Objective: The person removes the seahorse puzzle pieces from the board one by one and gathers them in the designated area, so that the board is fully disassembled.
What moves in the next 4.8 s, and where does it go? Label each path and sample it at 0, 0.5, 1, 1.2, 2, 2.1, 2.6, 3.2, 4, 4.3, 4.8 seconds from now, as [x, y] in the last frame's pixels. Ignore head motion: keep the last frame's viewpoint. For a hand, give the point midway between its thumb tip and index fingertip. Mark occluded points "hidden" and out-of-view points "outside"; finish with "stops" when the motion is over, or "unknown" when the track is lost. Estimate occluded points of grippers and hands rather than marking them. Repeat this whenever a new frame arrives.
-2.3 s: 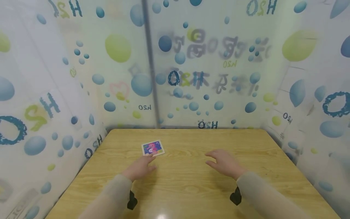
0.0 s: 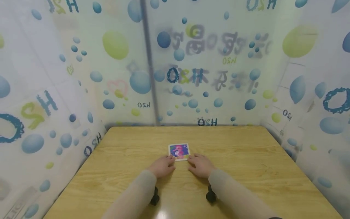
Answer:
white-framed seahorse puzzle board: [179, 152] [185, 157] [188, 162] [189, 164] stops
blue-green puzzle piece: [173, 148] [173, 148] [173, 148] [173, 148] [173, 148] [173, 148] [173, 148] [173, 148] [182, 154] stops
left hand: [172, 163] [178, 169] [181, 175] [182, 177] [185, 179] stops
right hand: [185, 164] [191, 170] [194, 177] [195, 179] [196, 182] [196, 182] [196, 181] [186, 164] [179, 160] stops

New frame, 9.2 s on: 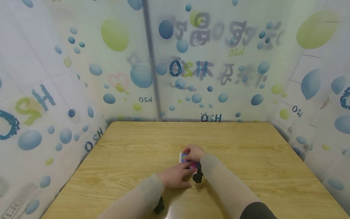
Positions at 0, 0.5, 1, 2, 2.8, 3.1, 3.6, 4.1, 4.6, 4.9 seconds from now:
blue-green puzzle piece: [184, 156] [184, 156] [184, 156] [184, 156] [184, 155] [185, 154] [192, 151] [210, 150] [219, 151] [219, 151]
right hand: [180, 157] [180, 157] [181, 156] [181, 155] [182, 153] [183, 153] [189, 149] [207, 148] [217, 149] [217, 150]

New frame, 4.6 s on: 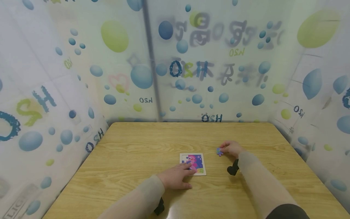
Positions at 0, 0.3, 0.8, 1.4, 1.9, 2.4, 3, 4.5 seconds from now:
right hand: [217, 150] [218, 150] [218, 150] [206, 146] [192, 151] [185, 158] stops

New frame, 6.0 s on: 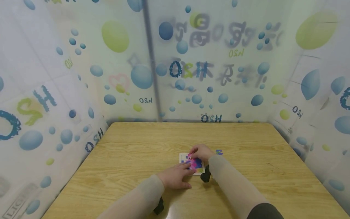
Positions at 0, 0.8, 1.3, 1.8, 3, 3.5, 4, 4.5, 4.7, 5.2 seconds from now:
pink seahorse head puzzle piece: [190, 157] [190, 157] [190, 157] [190, 156] [220, 151] [229, 152] stops
right hand: [187, 156] [188, 156] [188, 156] [188, 154] [218, 149] [228, 151] [228, 152] [227, 150] [223, 147] [207, 146]

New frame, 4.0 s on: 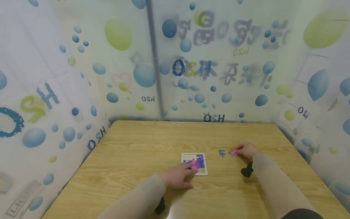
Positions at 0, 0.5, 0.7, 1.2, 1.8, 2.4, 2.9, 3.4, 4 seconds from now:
right hand: [231, 152] [230, 150] [226, 147] [209, 146] [195, 156] [194, 159] stops

